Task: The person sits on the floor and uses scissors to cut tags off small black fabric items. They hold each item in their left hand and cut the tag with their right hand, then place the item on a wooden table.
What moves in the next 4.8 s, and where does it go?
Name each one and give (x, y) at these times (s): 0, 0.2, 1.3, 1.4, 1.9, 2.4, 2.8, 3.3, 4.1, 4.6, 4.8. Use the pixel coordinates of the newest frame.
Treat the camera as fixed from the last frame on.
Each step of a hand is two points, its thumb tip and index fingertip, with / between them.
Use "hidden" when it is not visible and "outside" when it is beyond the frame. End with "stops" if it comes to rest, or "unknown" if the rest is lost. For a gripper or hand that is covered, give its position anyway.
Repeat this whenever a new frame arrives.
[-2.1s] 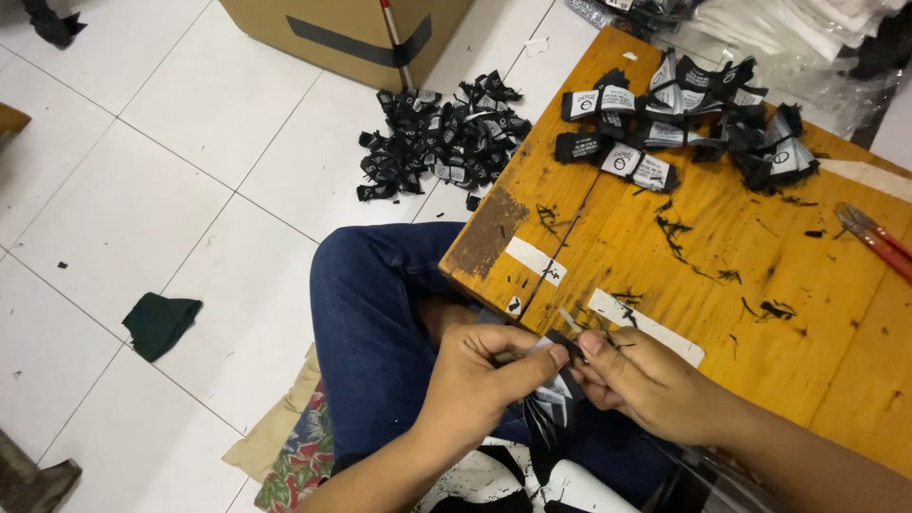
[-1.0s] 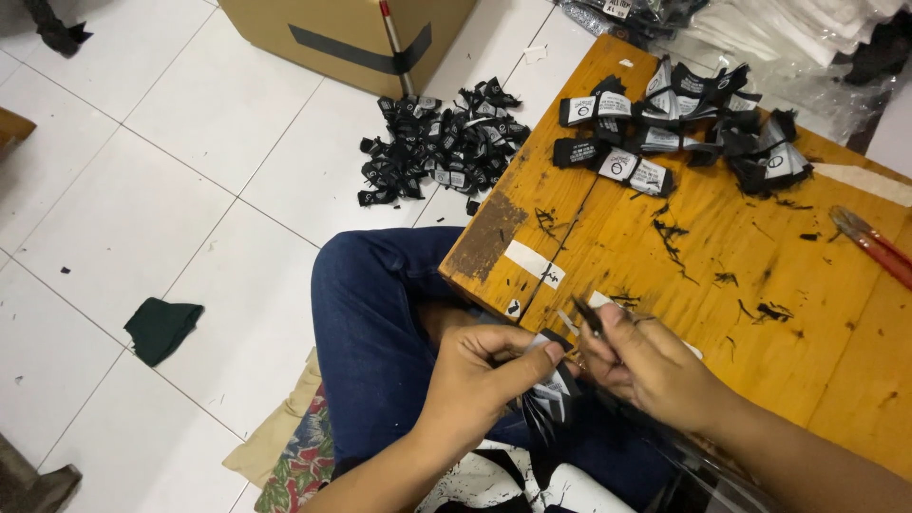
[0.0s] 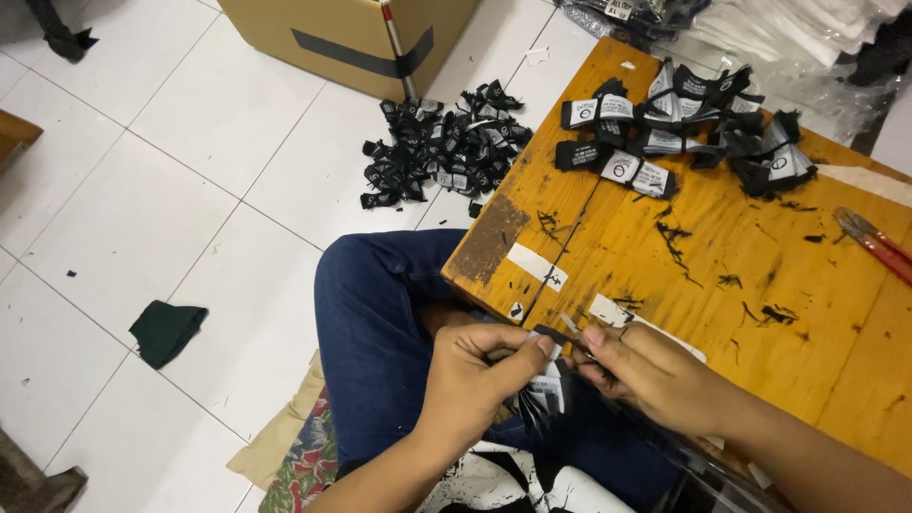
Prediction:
black thread snips: (589, 351) (588, 352) (587, 354) (588, 354) (587, 355) (587, 355) (586, 355) (588, 356) (587, 359) (593, 336) (631, 322)
left hand: (549, 342)/(555, 346) (552, 343)/(557, 347) (555, 346)/(557, 360) (552, 344)/(558, 360) (551, 345)/(554, 364) (552, 346)/(557, 355) (553, 346)/(557, 362) (554, 348)/(556, 366) (559, 354)/(557, 374) (559, 347)/(561, 362) (555, 341)/(564, 354)
right hand: (585, 336)/(593, 386) (584, 337)/(592, 392) (580, 336)/(598, 389) (579, 336)/(605, 393) (579, 338)/(606, 390) (579, 337)/(605, 391) (580, 338)/(611, 390) (586, 339)/(599, 392) (580, 340)/(606, 394) (600, 324)/(606, 379) (584, 346)/(579, 328)

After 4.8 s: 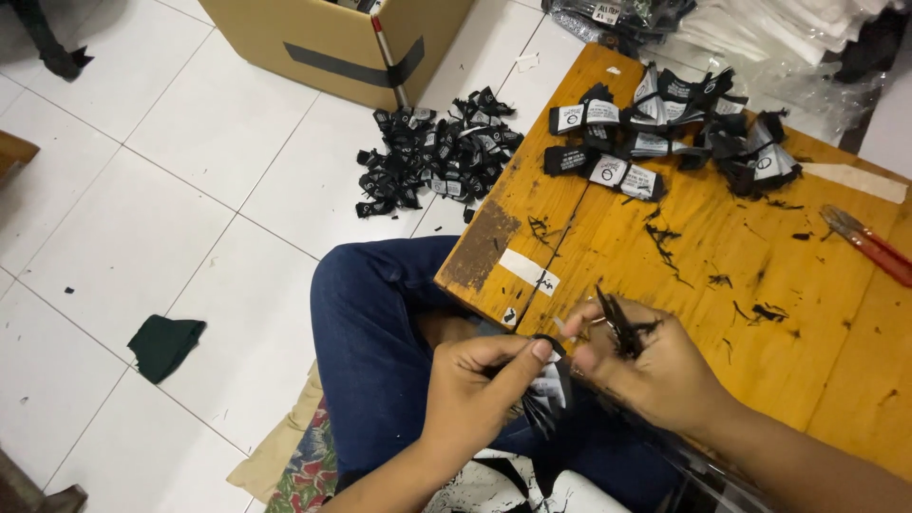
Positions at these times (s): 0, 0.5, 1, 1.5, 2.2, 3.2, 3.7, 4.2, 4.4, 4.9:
bundle of black fabric tags with white labels: (546, 389) (560, 352) (530, 365) (526, 355) (540, 383) (530, 396) stops
black thread snips: (620, 325) (636, 332) (620, 385) (624, 347) (640, 314) (576, 350) stops
left hand: (544, 346)/(554, 358) (546, 350)/(552, 300) (526, 321)/(542, 323) (540, 337)/(535, 324) (561, 358)/(566, 358) (548, 351)/(553, 360) (552, 351)/(557, 368) stops
right hand: (574, 350)/(569, 332) (580, 335)/(580, 335) (559, 382)/(563, 370) (559, 362)/(580, 360) (583, 326)/(580, 329) (570, 344)/(606, 385) stops

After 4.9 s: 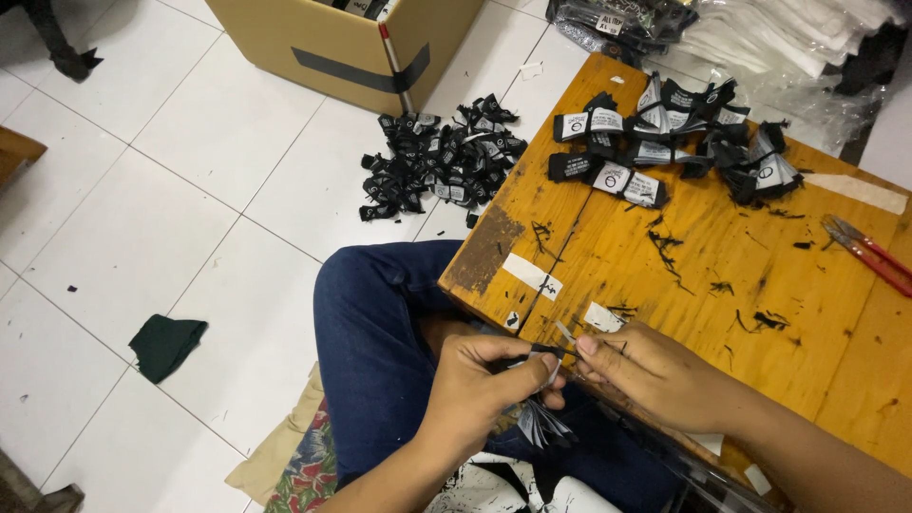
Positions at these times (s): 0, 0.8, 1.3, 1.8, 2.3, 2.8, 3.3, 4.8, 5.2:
bundle of black fabric tags with white labels: (536, 405) (539, 410) (544, 413) (544, 414) (543, 413) (542, 415) (542, 405) (722, 188) (822, 191)
black thread snips: (580, 356) (579, 360) (580, 365) (581, 366) (582, 365) (579, 369) (598, 348) (849, 180) (888, 193)
left hand: (558, 359)/(561, 374) (562, 365)/(563, 375) (565, 368)/(569, 380) (565, 370)/(570, 379) (569, 370)/(573, 379) (571, 379)/(573, 380) (572, 382)/(572, 362) (788, 154)/(780, 143) (837, 160)/(857, 139)
right hand: (579, 344)/(611, 390) (575, 347)/(620, 390) (572, 349)/(621, 394) (575, 349)/(622, 396) (575, 350)/(617, 395) (569, 351)/(613, 397) (590, 327)/(608, 375) (763, 176)/(774, 166) (827, 172)/(824, 170)

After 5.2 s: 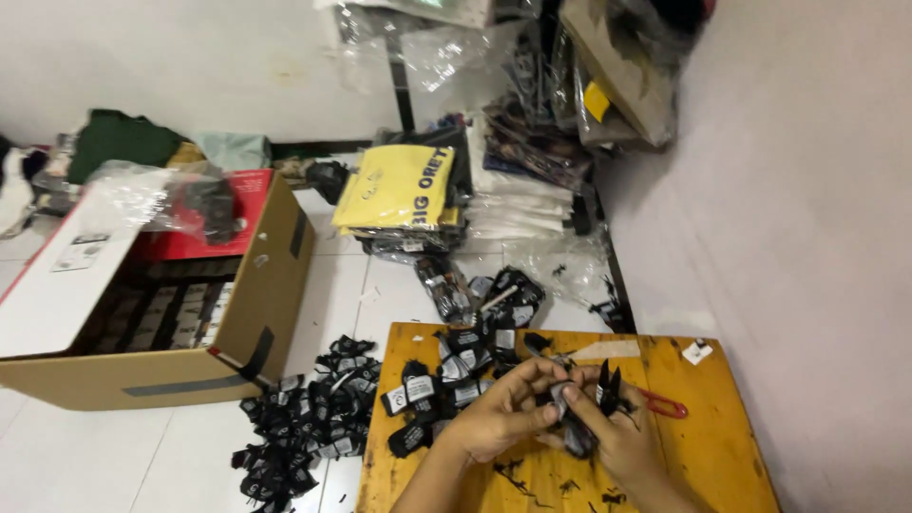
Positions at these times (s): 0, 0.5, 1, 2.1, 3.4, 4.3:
bundle of black fabric tags with white labels: (570, 416) (550, 407) (552, 412) (518, 392) (514, 387) (511, 386)
black thread snips: (608, 390) (587, 380) (598, 376) (558, 384) (578, 381) (613, 340)
left hand: (557, 409)/(563, 381) (550, 388)/(567, 388) (553, 399)/(562, 406) (528, 369)/(534, 371) (529, 360)/(532, 364) (523, 362)/(527, 364)
right hand: (569, 389)/(568, 384) (562, 389)/(556, 390) (563, 386)/(558, 390) (557, 378)/(550, 423) (597, 347)/(550, 395) (613, 358)/(612, 351)

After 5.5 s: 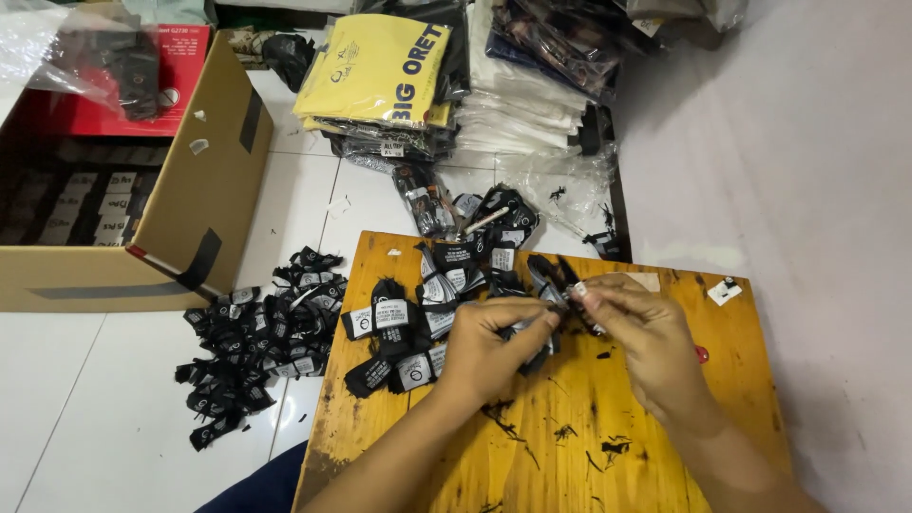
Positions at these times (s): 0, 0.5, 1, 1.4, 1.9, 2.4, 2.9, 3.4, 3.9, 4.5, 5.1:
black thread snips: (581, 295) (611, 292) (624, 310) (619, 303) (708, 272) (635, 306) (629, 294) (567, 321) stops
left hand: (554, 323)/(558, 314) (548, 314)/(551, 309) (558, 326)/(566, 329) (561, 335)/(570, 335) (552, 317)/(560, 317) (568, 333)/(573, 333) (558, 320)/(560, 315) (547, 304)/(541, 292) (541, 299)/(539, 294) stops
right hand: (588, 297)/(581, 286) (623, 295)/(580, 298) (561, 318)/(559, 304) (587, 307)/(576, 312) (692, 252)/(679, 288) (573, 312)/(572, 301) (660, 257)/(596, 293) (578, 309)/(564, 350) (576, 313)/(570, 354) stops

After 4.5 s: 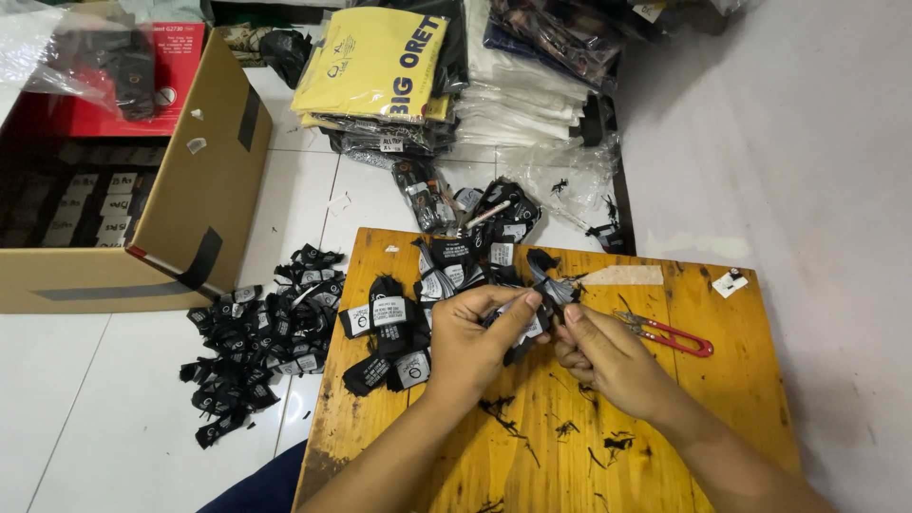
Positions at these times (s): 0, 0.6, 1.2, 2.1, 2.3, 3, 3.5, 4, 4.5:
bundle of black fabric tags with white labels: (520, 326) (521, 328) (527, 336) (528, 338) (528, 337) (532, 339) (521, 327) (553, 316) (550, 296)
black thread snips: (564, 318) (564, 317) (567, 317) (565, 317) (565, 319) (568, 319) (594, 301) (626, 299) (606, 312)
left hand: (539, 294)/(537, 288) (537, 292)/(537, 290) (545, 300)/(544, 300) (544, 309)/(548, 304) (545, 308)/(550, 304) (548, 314)/(554, 308) (527, 290)/(539, 290) (526, 310)/(562, 307) (537, 318)/(554, 297)
right hand: (573, 307)/(570, 349) (576, 307)/(572, 350) (579, 305)/(579, 350) (573, 313)/(572, 350) (571, 313)/(571, 352) (573, 310)/(566, 346) (596, 297)/(571, 321) (578, 296)/(576, 288) (531, 369)/(561, 277)

